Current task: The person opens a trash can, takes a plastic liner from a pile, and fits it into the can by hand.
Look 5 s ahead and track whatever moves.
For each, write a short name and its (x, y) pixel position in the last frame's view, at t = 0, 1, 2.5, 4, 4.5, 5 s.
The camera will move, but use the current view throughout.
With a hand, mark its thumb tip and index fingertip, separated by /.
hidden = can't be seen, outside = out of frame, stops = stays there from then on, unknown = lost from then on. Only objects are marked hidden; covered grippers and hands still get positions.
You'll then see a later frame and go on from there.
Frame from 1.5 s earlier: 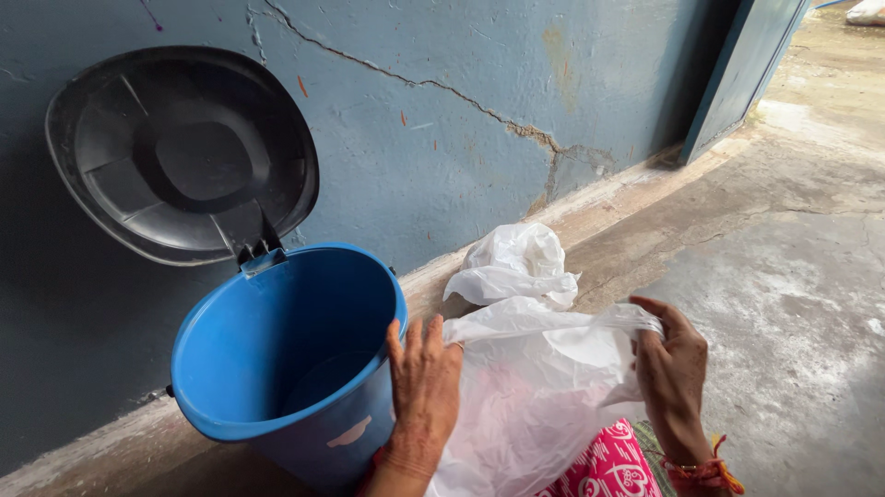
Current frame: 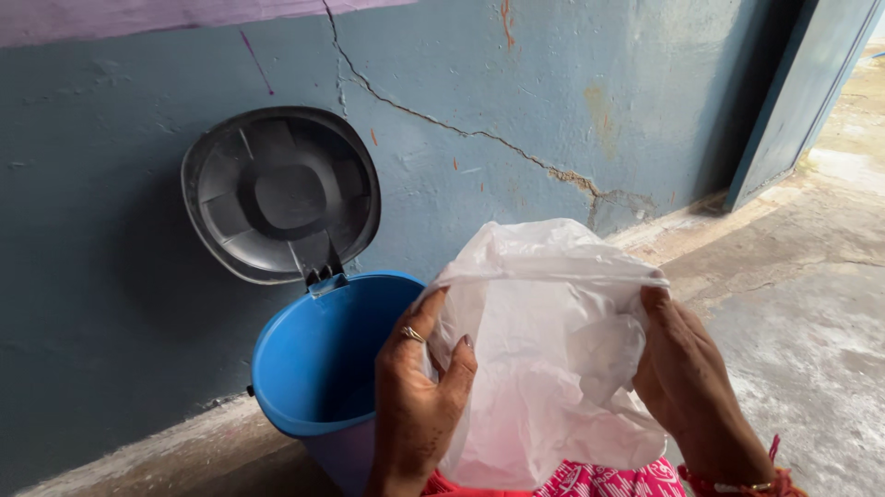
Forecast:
white plastic bag liner: (542, 352) (316, 330) (362, 336) (336, 336) (355, 339) (355, 340)
left hand: (466, 342)/(445, 289) (204, 285)/(187, 207) (243, 340)/(247, 306) (296, 325)/(296, 313) (312, 323)/(304, 295) (309, 321)/(293, 292)
right hand: (657, 276)/(611, 282) (421, 208)/(393, 231) (402, 261)/(421, 259) (380, 317)/(379, 309) (379, 307)/(362, 281) (382, 303)/(367, 268)

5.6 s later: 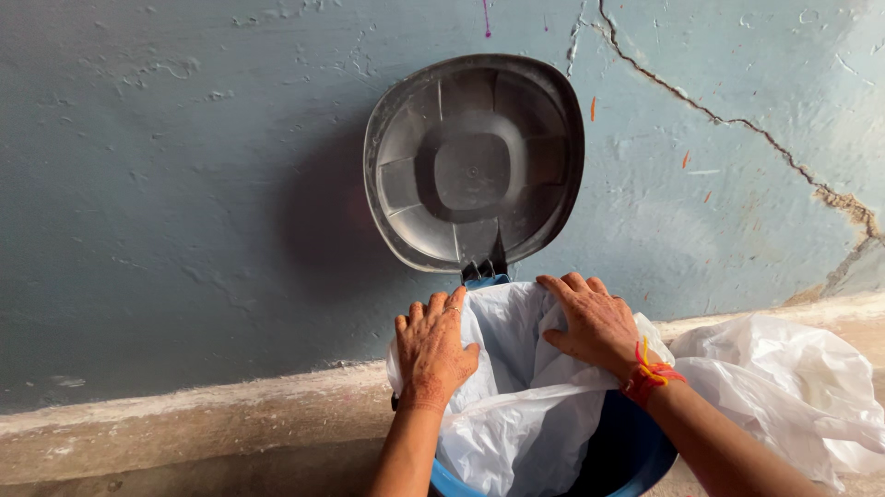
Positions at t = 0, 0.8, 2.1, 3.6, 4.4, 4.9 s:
white plastic bag liner: (517, 380) (518, 385) (521, 398) (504, 393) (515, 377) (516, 379)
left hand: (475, 349)/(457, 287) (462, 357)/(438, 300) outside/(451, 486) (374, 407)/(363, 397) (390, 383)/(402, 388) (387, 369)/(380, 360)
right hand: (548, 336)/(538, 275) (571, 352)/(588, 298) outside/(549, 495) outside/(503, 490) (461, 450)/(458, 423) (460, 445)/(459, 422)

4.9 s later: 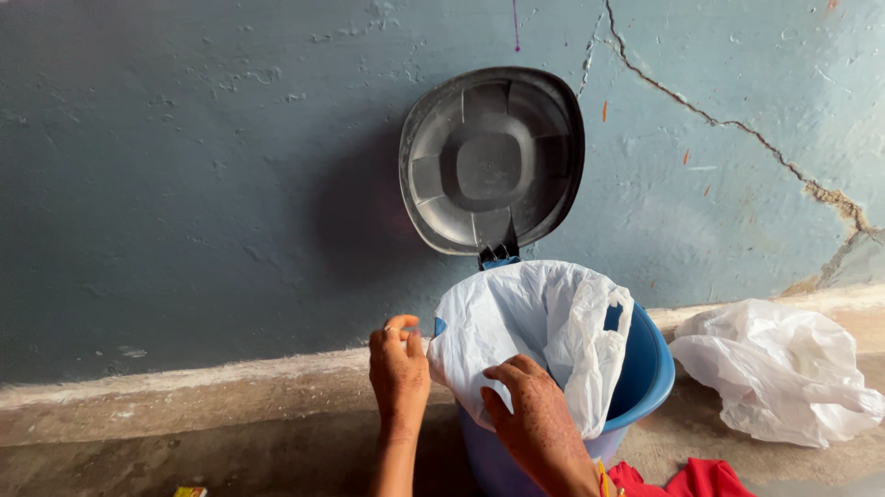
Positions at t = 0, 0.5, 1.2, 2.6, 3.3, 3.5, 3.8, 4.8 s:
white plastic bag liner: (531, 342) (529, 342) (537, 338) (542, 359) (547, 359) (546, 358) (550, 361) (535, 363)
left hand: (418, 335)/(411, 329) (425, 339)/(427, 346) (462, 320)/(455, 294) (618, 424)/(611, 413) (641, 439)/(643, 437) (646, 436)/(642, 445) (650, 419)/(653, 402) (601, 313)/(609, 291)
right hand: (485, 390)/(483, 374) (484, 393)/(482, 374) (553, 385)/(533, 364) (651, 436)/(644, 398) (666, 433)/(668, 413) (667, 436)/(670, 417) (698, 408)/(692, 391) (655, 335)/(647, 340)

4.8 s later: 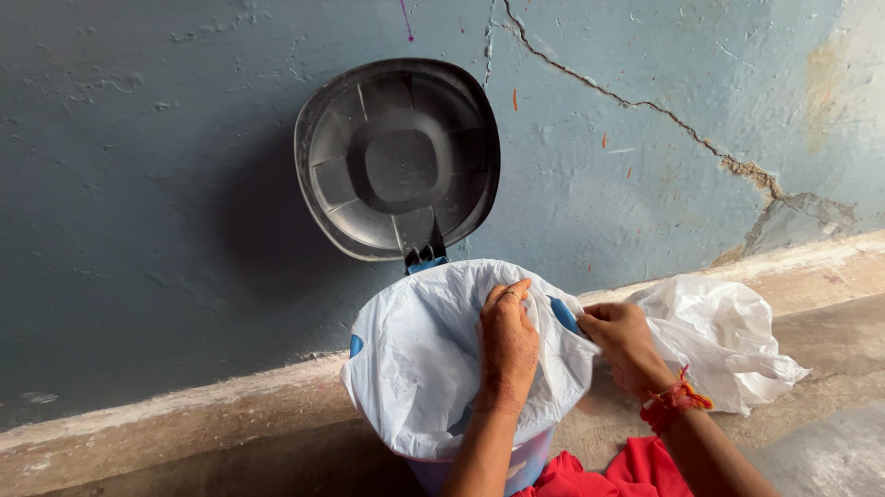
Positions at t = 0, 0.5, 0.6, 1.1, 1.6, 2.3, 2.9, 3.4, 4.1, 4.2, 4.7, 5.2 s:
white plastic bag liner: (465, 359) (467, 359) (466, 358) (467, 357) (466, 360) (468, 359) (467, 359) (469, 359) (466, 358) (461, 359) (483, 352) (481, 350)
left hand: (519, 303)/(527, 280) (524, 306)/(524, 288) (520, 307)/(523, 284) (530, 309)/(530, 283) (533, 313)/(526, 268) (525, 316)/(515, 275) (524, 354)/(506, 311) (536, 368)/(527, 341) (535, 367)/(534, 362) (527, 347)/(526, 346) (354, 327)/(357, 327) (379, 338)/(366, 338)
right hand: (581, 317)/(576, 322) (568, 292)/(577, 296) (550, 309)/(572, 317) (577, 294)/(577, 318) (571, 309)/(576, 315) (569, 301)/(578, 311) (585, 300)/(590, 311) (583, 317)/(564, 324) (570, 352)/(561, 317) (570, 346)/(567, 313) (413, 333)/(397, 318) (389, 325)/(377, 320)

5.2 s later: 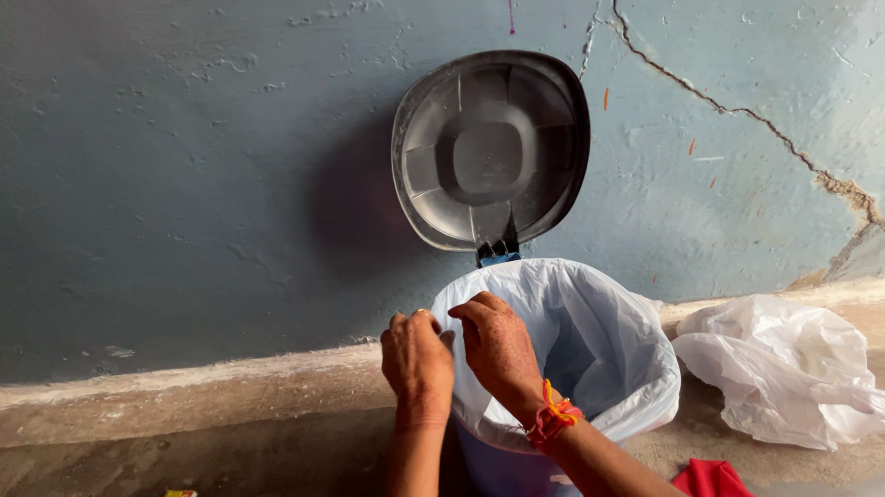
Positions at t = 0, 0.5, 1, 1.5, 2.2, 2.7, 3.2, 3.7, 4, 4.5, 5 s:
white plastic bag liner: (556, 355) (556, 358) (554, 357) (553, 352) (538, 375) (544, 361) (537, 365) (539, 363) (542, 376) stops
left hand: (449, 332)/(435, 330) (437, 328)/(431, 330) (416, 328)/(421, 340) (423, 333)/(427, 344) (463, 315)/(465, 275) (516, 370)/(529, 336) (523, 441)/(520, 422) (535, 417)/(535, 415) (509, 366)/(513, 356) (513, 365)/(515, 357) (528, 367)/(530, 365)
right hand: (464, 320)/(452, 314) (469, 322)/(457, 314) (473, 320)/(461, 315) (477, 325)/(466, 319) (554, 307)/(547, 262) (566, 328)/(554, 324) (584, 414)/(579, 402) (585, 399)/(568, 386) (559, 358)/(528, 333) (582, 394)/(579, 396) (578, 413)/(574, 412)

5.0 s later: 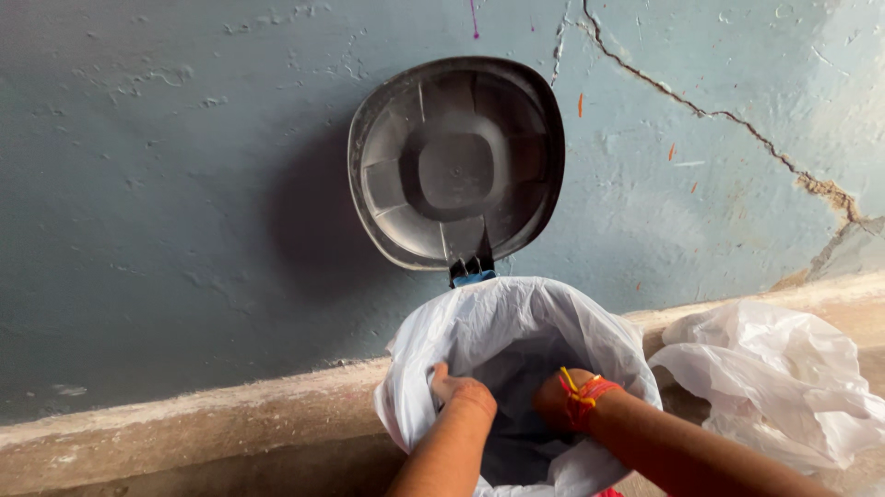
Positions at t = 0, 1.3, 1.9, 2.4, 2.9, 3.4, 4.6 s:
white plastic bag liner: (517, 387) (512, 390) (492, 395) (493, 392) (489, 382) (507, 382) (516, 397)
left hand: (503, 382)/(505, 380) (475, 375)/(479, 371) (458, 429)/(452, 423) (466, 433)/(453, 428) (474, 456)/(472, 463) (471, 402)/(479, 382) (494, 360)/(500, 352)
right hand: (557, 429)/(553, 426) (516, 396)/(503, 390) (516, 405)/(514, 403) (539, 438)/(523, 450) (506, 457)/(506, 444) (523, 428)/(518, 427) (460, 436)/(469, 435)

